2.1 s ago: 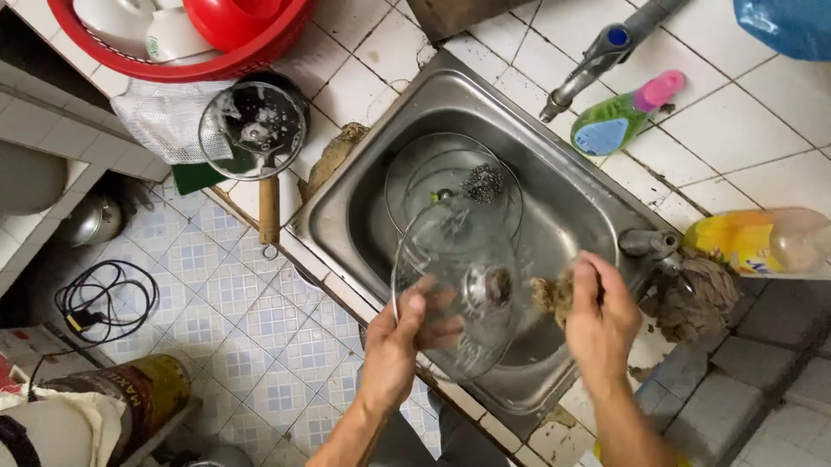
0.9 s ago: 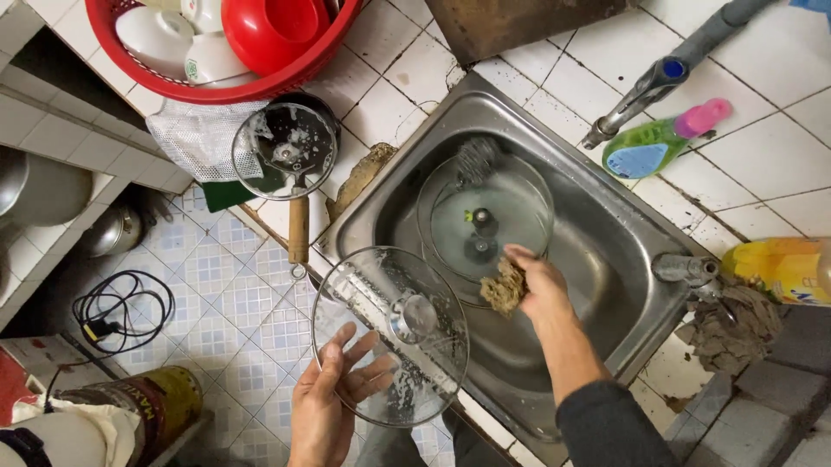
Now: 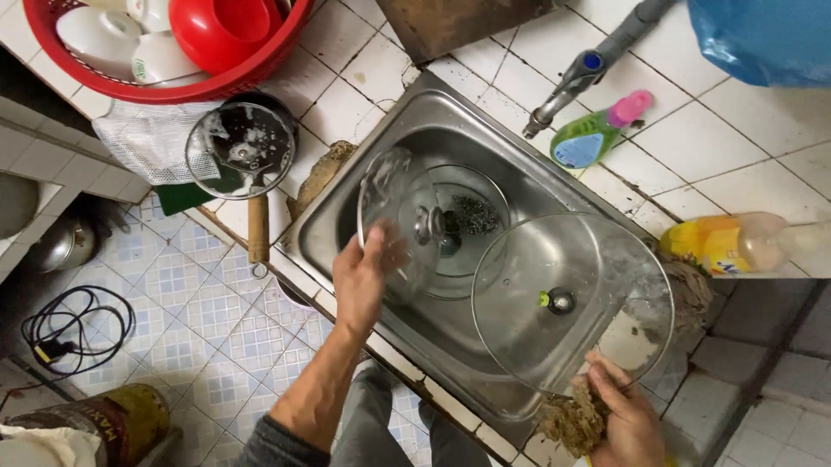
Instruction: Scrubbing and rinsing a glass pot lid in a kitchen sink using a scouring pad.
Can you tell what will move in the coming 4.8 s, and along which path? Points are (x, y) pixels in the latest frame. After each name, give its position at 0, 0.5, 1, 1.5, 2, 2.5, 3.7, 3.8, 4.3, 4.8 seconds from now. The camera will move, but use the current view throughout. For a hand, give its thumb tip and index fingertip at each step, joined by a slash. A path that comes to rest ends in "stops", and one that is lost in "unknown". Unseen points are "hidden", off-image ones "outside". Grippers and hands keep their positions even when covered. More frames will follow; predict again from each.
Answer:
glass lid with silver knob: (396, 226) (449, 222) (438, 214) stops
glass lid with black knob: (573, 305) (592, 327) (545, 330) (515, 342) (527, 351) (537, 348) (538, 357) (535, 356) (530, 359) (528, 364)
brown mesh scouring rag: (571, 419) (581, 439) (562, 432) (567, 432) (564, 349) (505, 334) (495, 336) (540, 302) (554, 300) (470, 309)
left hand: (379, 231)/(387, 222) (453, 274)/(456, 261) (441, 293)/(439, 265) (460, 292)/(471, 298) (467, 307)/(478, 315) (470, 317)/(464, 313) (475, 318)/(468, 315) (477, 320)/(469, 318) (480, 321)/(466, 324) (476, 326)/(467, 326)
right hand: (599, 360)/(588, 353) (607, 423)/(611, 380) (578, 381)/(563, 370) (567, 379)/(555, 374) (561, 355)/(581, 335) (507, 356)/(508, 340) (505, 359)/(506, 362) (532, 338)/(533, 335) (576, 310)/(567, 308) (497, 318)/(460, 291)

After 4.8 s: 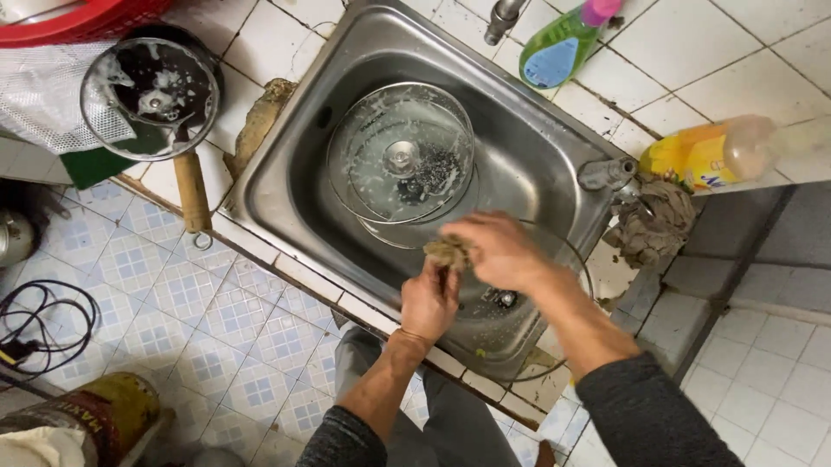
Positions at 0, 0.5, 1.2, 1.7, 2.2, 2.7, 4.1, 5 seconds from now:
glass lid with black knob: (513, 300) (515, 281) (496, 289) (498, 284) (496, 284) (495, 273) stops
brown mesh scouring rag: (448, 252) (497, 218) (479, 231) (504, 248) (499, 327) (483, 301) (457, 306) (503, 269)
left hand: (457, 268)/(448, 270) (469, 265)/(457, 265) (438, 256)/(432, 257) (434, 250)/(437, 264) (431, 250)/(436, 260) (425, 250)/(434, 259) (425, 248)/(431, 257) (455, 252)/(439, 259)
right hand: (477, 258)/(436, 234) (534, 230)/(491, 199) (494, 237)/(489, 209) (510, 270)/(517, 237) (516, 330)/(499, 313) (491, 296)/(486, 288) (461, 332)/(452, 314) (551, 64)/(585, 30)

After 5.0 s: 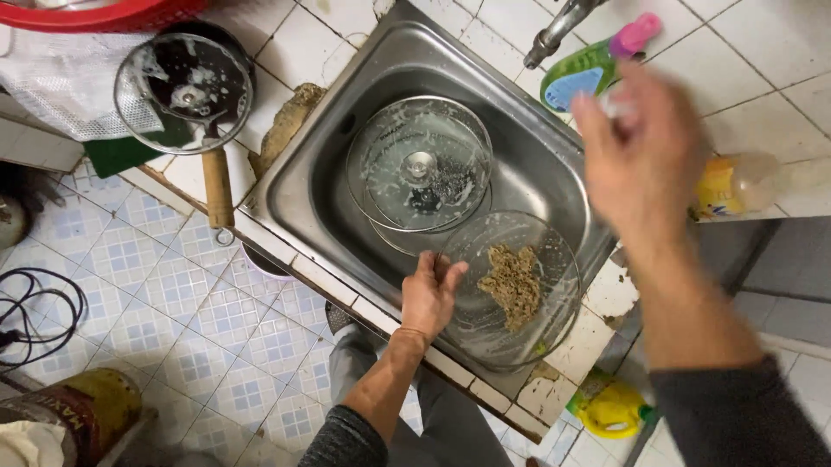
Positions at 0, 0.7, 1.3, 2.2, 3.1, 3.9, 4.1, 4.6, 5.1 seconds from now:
glass lid with black knob: (506, 288) (484, 151) (492, 121) (511, 277) (522, 318) (520, 308) (522, 308) (521, 302) (519, 302)
brown mesh scouring rag: (512, 284) (490, 144) (498, 114) (556, 258) (550, 274) (493, 337) (563, 312) (575, 301) (512, 348)
left hand: (466, 264)/(449, 270) (408, 143)/(410, 153) (417, 114)/(416, 126) (448, 251)/(453, 263) (460, 288)/(458, 297) (454, 281)/(455, 289) (455, 283)/(457, 290) (452, 283)/(452, 289) (451, 282)/(449, 288)
right hand: (581, 94)/(615, 66) (563, 11)/outside (544, 6)/outside (565, 263)/(578, 232) (550, 288)/(550, 272) (491, 347)/(481, 344) (566, 324)/(561, 323) (567, 313)/(578, 302) (519, 358)/(508, 355)

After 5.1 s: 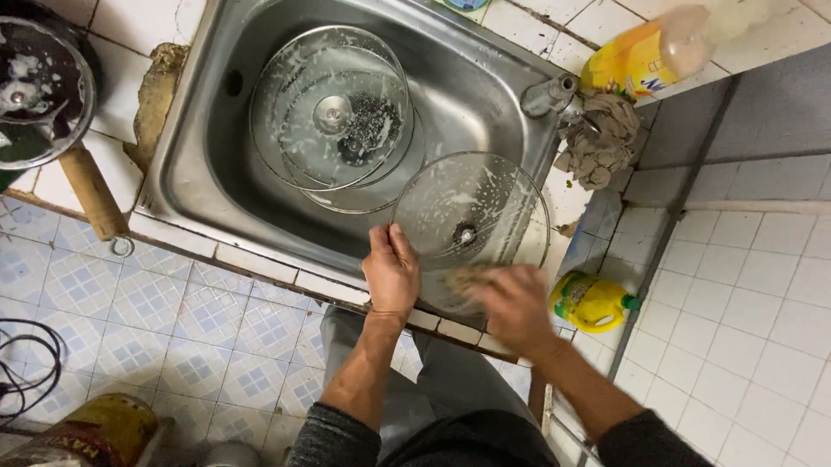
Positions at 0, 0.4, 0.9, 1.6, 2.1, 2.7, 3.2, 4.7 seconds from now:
brown mesh scouring rag: (469, 282) (469, 171) (479, 263) (416, 193) (462, 264) (440, 170) (334, 103) (334, 103)
steel wool scourer: (370, 128) (370, 128) (370, 128) (370, 128) (370, 128) (370, 128) (370, 128) (474, 200)
left hand: (395, 231)/(396, 237) (411, 233)/(398, 238) (405, 230)/(397, 240) (410, 229)/(403, 237) (418, 231)/(403, 237) (419, 234)/(409, 239) (425, 234)/(415, 239) (438, 246)/(411, 235)
right hand: (477, 290)/(469, 290) (472, 195)/(472, 185) (484, 287)/(479, 273) (422, 213)/(417, 200) (471, 275)/(467, 259) (436, 158)/(444, 143) (416, 135)/(423, 109) (466, 220)/(481, 175)

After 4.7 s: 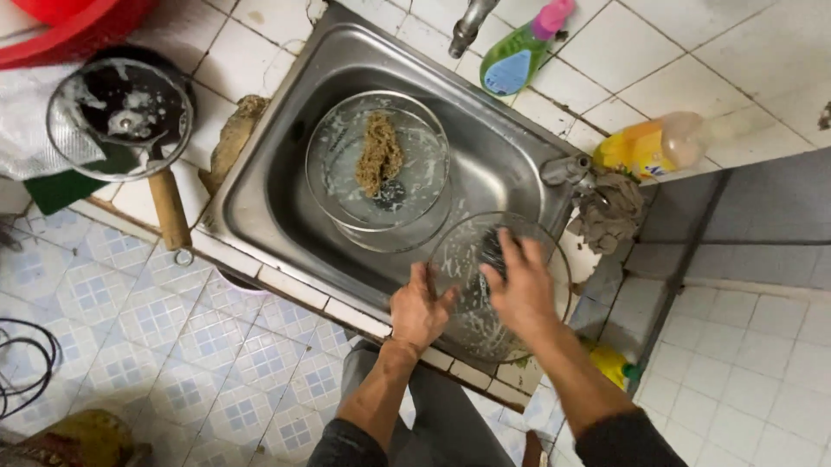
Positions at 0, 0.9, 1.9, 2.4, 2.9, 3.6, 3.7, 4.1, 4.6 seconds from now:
glass lid with black knob: (499, 287) (500, 291) (502, 297) (504, 299) (488, 301) (502, 301) stops
steel wool scourer: (493, 250) (471, 246) (449, 246) (526, 226) (515, 229) (525, 233) (503, 223) (527, 227) (496, 219)
left hand: (456, 289)/(431, 276) (461, 294)/(436, 283) (459, 287)/(437, 285) (462, 291)/(442, 282) (441, 263)/(427, 268) (449, 270)/(436, 279) stops
right hand: (485, 267)/(503, 229) (467, 264)/(459, 229) (466, 258)/(426, 242) (515, 236)/(515, 214) (502, 237)/(503, 214) (516, 245)/(513, 225) (493, 236)/(492, 223) (516, 241)/(516, 217) (484, 239)/(482, 211)

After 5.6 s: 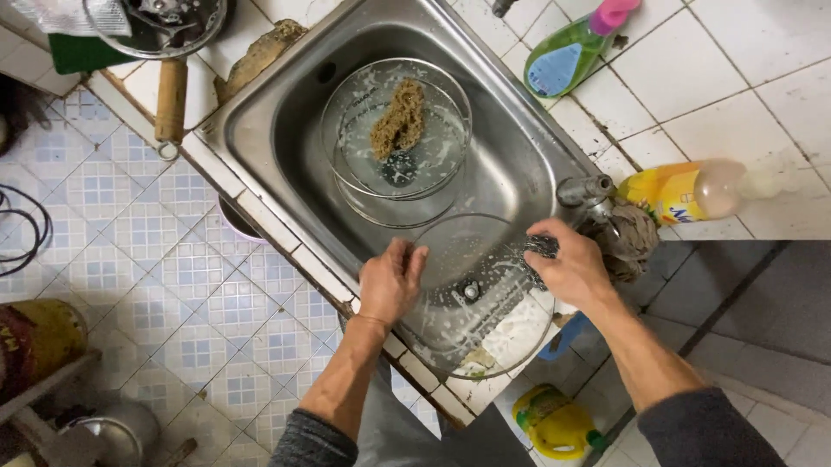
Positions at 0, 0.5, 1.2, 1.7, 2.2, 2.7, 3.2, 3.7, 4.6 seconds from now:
glass lid with black knob: (475, 296) (455, 303) (461, 300) (458, 300) (462, 294) (464, 297) (462, 299) (459, 299) (462, 293)
steel wool scourer: (540, 249) (490, 245) (491, 227) (481, 231) (444, 219) (440, 217) (503, 228) (486, 222) (495, 246)
left hand: (430, 253)/(417, 261) (422, 237)/(410, 236) (417, 239)/(406, 247) (413, 240)/(406, 243) (410, 237)/(404, 242) (413, 237)/(405, 245) (419, 239)/(418, 236) (420, 240)/(416, 240) (420, 241)/(413, 242)
right hand: (525, 260)/(530, 236) (474, 256)/(474, 234) (474, 237)/(480, 225) (472, 248)/(462, 214) (441, 225)/(432, 220) (446, 229)/(438, 213) (494, 234)/(493, 220) (471, 225)/(473, 227) (469, 254)/(496, 226)

